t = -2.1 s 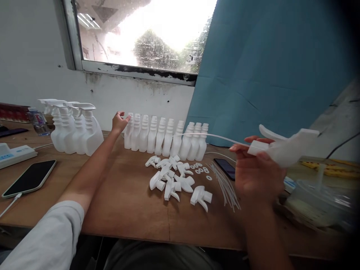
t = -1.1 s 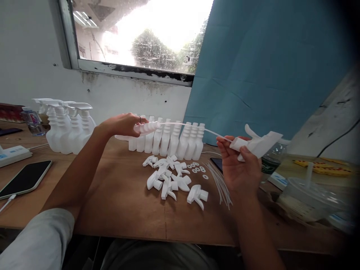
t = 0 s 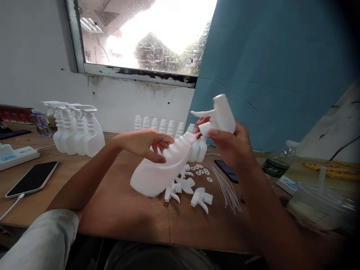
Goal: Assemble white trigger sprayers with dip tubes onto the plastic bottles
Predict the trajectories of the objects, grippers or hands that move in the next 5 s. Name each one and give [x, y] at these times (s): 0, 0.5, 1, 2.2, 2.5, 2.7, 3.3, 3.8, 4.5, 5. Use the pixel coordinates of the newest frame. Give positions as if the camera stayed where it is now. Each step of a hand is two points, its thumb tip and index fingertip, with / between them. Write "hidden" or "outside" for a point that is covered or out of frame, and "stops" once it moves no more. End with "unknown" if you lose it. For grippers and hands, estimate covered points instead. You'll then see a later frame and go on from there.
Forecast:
white trigger sprayer with dip tube: [220, 116] [193, 139] [184, 141] [177, 145] [176, 145] [176, 145] [173, 143] [156, 124] [105, 111] [104, 112]
white plastic bottle: [160, 169] [171, 193] [173, 195] [164, 190] [164, 193] [163, 193] [167, 198] [138, 167] [108, 139] [107, 140]
left hand: [164, 163]/[171, 155] [172, 189]/[179, 176] [164, 155]/[164, 153] [167, 143]/[161, 144] [168, 144]/[159, 145] [168, 144]/[159, 145] [145, 157]/[149, 145] [125, 171]/[127, 159] [107, 144]/[101, 142] [114, 147]/[105, 143]
right hand: [209, 130]/[204, 125] [189, 149]/[181, 149] [180, 152]/[172, 157] [176, 158]/[164, 163] [179, 158]/[165, 163] [175, 160]/[164, 162] [167, 160]/[158, 162] [179, 156]/[171, 141] [219, 158]/[217, 160] [208, 173]/[205, 172]

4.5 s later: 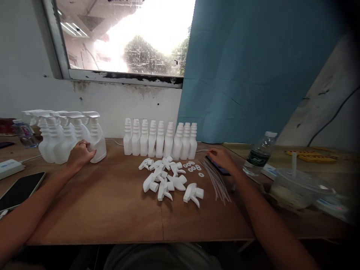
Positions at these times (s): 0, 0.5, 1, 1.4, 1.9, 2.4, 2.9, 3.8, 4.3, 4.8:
white trigger sprayer: [159, 175] [159, 175] [159, 175] [153, 175] [150, 172] [160, 191] [159, 206] [161, 205] [162, 205] [164, 204]
small white ring gasket: hidden hidden hidden [197, 160] [188, 160] [168, 185] [159, 201] hidden hidden hidden
left hand: [97, 149]/[90, 148] [104, 151]/[95, 148] [159, 180]/[163, 170] [155, 180]/[159, 171] [154, 181]/[154, 169] [155, 184]/[155, 186] [155, 198]/[161, 194] [157, 211]/[159, 206] [158, 212]/[163, 202] [160, 213]/[165, 199]
right hand: [208, 153]/[207, 155] [199, 168]/[197, 168] [198, 166]/[200, 167] [197, 160]/[199, 162] [190, 160]/[189, 162] [177, 188]/[170, 187] [168, 208]/[159, 206] [175, 190]/[169, 189] [210, 174]/[214, 175] [213, 157]/[215, 160]

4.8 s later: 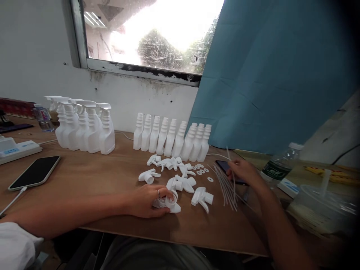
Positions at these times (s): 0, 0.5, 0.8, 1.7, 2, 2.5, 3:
thin translucent dip tube: [231, 167] [203, 161] [189, 169] [185, 169] [192, 166] [200, 162] [198, 163]
right hand: [226, 163]/[228, 166] [194, 169]/[182, 169] [182, 182]/[175, 188] [172, 190]/[175, 197] [173, 191]/[175, 198] [175, 191]/[175, 198] [176, 191]/[178, 199]

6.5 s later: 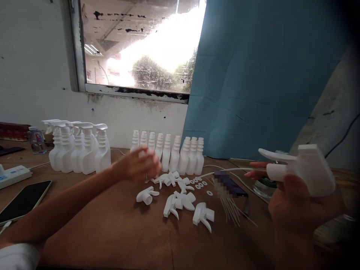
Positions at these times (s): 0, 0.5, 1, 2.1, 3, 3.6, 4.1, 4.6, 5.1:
white plastic bottle: [135, 143] [135, 150] [129, 144] [168, 186] [177, 214] [180, 216] [177, 218] [175, 217] [175, 216]
white trigger sprayer: [305, 168] [294, 165] [285, 162] [201, 139] [188, 160] [189, 161] [188, 163] stops
thin translucent dip tube: [228, 170] [220, 172] [210, 142] hidden hidden hidden hidden hidden hidden
left hand: [154, 157]/[156, 154] [139, 138]/[133, 134] [136, 139]/[136, 130] [175, 175]/[187, 157] [186, 163]/[184, 146] [186, 160]/[183, 155] [183, 160]/[182, 156] [180, 161]/[180, 157] [179, 161]/[179, 157]
right hand: [279, 169]/[282, 168] [272, 167]/[271, 162] [263, 162]/[261, 153] [199, 149]/[198, 137] [184, 175]/[183, 161] [185, 180]/[179, 173] [183, 177]/[179, 180] [180, 177]/[176, 175] [180, 179]/[176, 174]

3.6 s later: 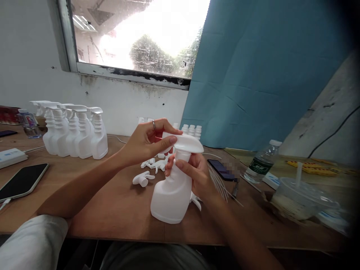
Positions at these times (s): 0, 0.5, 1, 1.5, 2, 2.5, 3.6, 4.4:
white plastic bottle: [172, 193] [169, 195] [166, 194] [166, 192] [172, 193] [176, 195] [113, 138] [107, 141]
white trigger sprayer: [184, 144] [183, 145] [180, 146] [180, 143] [183, 142] [183, 145] [114, 111] [105, 113]
left hand: [181, 141]/[179, 138] [178, 142]/[178, 138] [175, 143]/[176, 139] [175, 143]/[175, 140] [173, 141]/[175, 139] [154, 190]/[158, 176] [114, 143]/[108, 141] [111, 143]/[100, 140]
right hand: [179, 162]/[174, 156] [178, 158]/[174, 163] [175, 159]/[171, 158] [175, 160]/[171, 156] [179, 156]/[171, 159] [173, 162]/[166, 163] [187, 161]/[184, 159] [202, 158]/[199, 160]

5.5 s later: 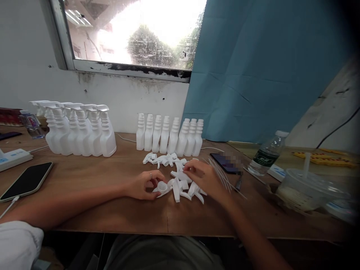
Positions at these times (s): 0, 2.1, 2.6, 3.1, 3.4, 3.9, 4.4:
thin translucent dip tube: hidden [235, 162] [190, 137] [169, 144] [165, 149] [162, 149] [159, 164]
left hand: [160, 195]/[167, 185] [161, 193]/[163, 183] [163, 194]/[168, 185] [165, 194]/[168, 186] [164, 194]/[164, 189] [164, 194]/[161, 191] [163, 192]/[167, 184]
right hand: [186, 170]/[185, 172] [231, 182]/[229, 185] [178, 160]/[180, 159] [169, 155]/[175, 168] [165, 159]/[172, 172] [160, 157]/[167, 171] [164, 160]/[164, 162]

